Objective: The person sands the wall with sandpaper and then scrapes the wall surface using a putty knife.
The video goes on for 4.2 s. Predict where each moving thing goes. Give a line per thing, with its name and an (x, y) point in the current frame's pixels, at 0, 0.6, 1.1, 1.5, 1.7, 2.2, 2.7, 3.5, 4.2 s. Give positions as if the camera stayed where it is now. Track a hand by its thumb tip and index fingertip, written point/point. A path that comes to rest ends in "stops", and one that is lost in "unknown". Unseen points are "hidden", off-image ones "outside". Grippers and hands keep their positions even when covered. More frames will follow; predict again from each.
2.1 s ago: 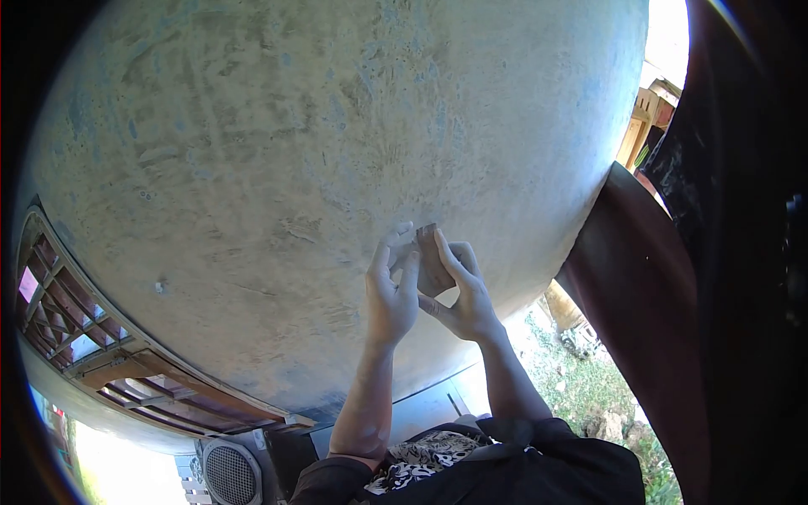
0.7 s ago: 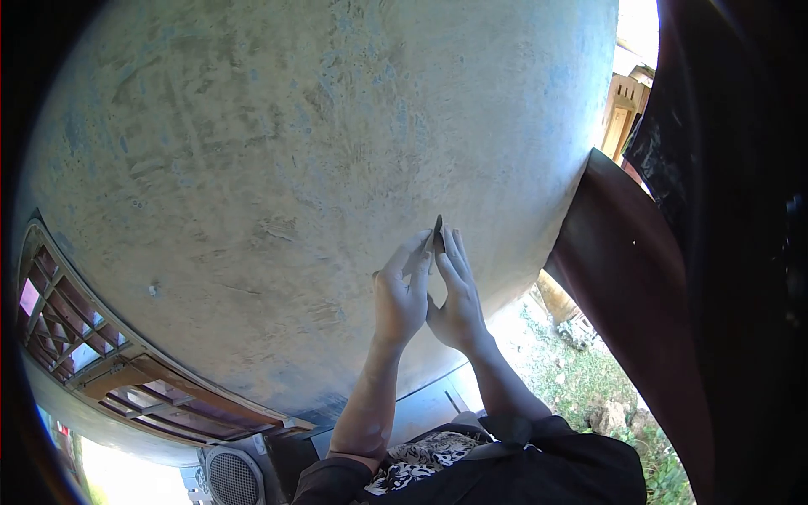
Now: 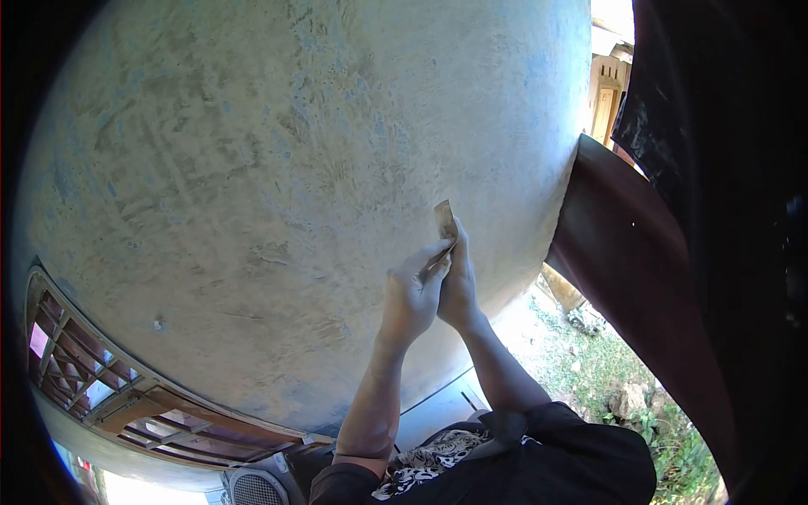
folded piece of sandpaper: (446, 225) (416, 211) (459, 184) (418, 206) (481, 173) (485, 164) (466, 175) (432, 193) (431, 213)
left hand: (442, 264)/(445, 241) (387, 256)/(352, 220) (385, 260)/(346, 235) (388, 255)/(348, 228) (387, 257)/(349, 227) (361, 260)/(297, 229) (363, 263)/(300, 231) (366, 265)/(303, 234) (366, 271)/(301, 236)
right hand: (425, 258)/(446, 213) (425, 227)/(420, 192) (444, 201)/(450, 177) (419, 223)/(413, 203) (475, 183)/(477, 165) (471, 174)/(476, 152) (454, 189)/(453, 167) (427, 211)/(422, 188) (431, 224)/(426, 204)

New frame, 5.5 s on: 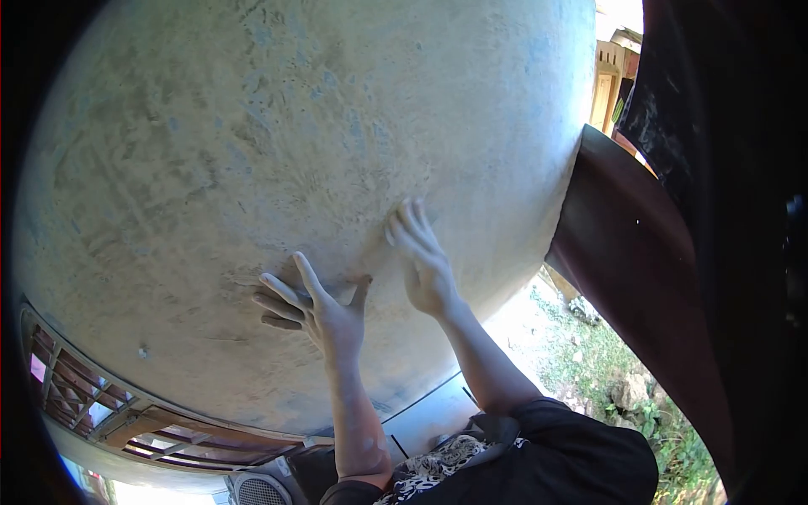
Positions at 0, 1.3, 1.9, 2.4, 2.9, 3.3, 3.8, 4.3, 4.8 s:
folded piece of sandpaper: (400, 221) (427, 202) (437, 192) (434, 200) (478, 195) (449, 215) (445, 224) (443, 214) (431, 234)
left hand: (364, 281)/(291, 254) (384, 284)/(323, 250) (377, 291)/(327, 254) (378, 289)/(327, 256) (378, 293)/(329, 256) (370, 294)/(309, 267) unknown
right hand: (412, 240)/(404, 215) (417, 226)/(415, 197) (432, 211)/(433, 183) (421, 225)/(413, 197) (463, 207)/(466, 179) (442, 227)/(440, 201) (434, 238)/(431, 212) (434, 229)/(435, 199) (423, 251)/(421, 221)

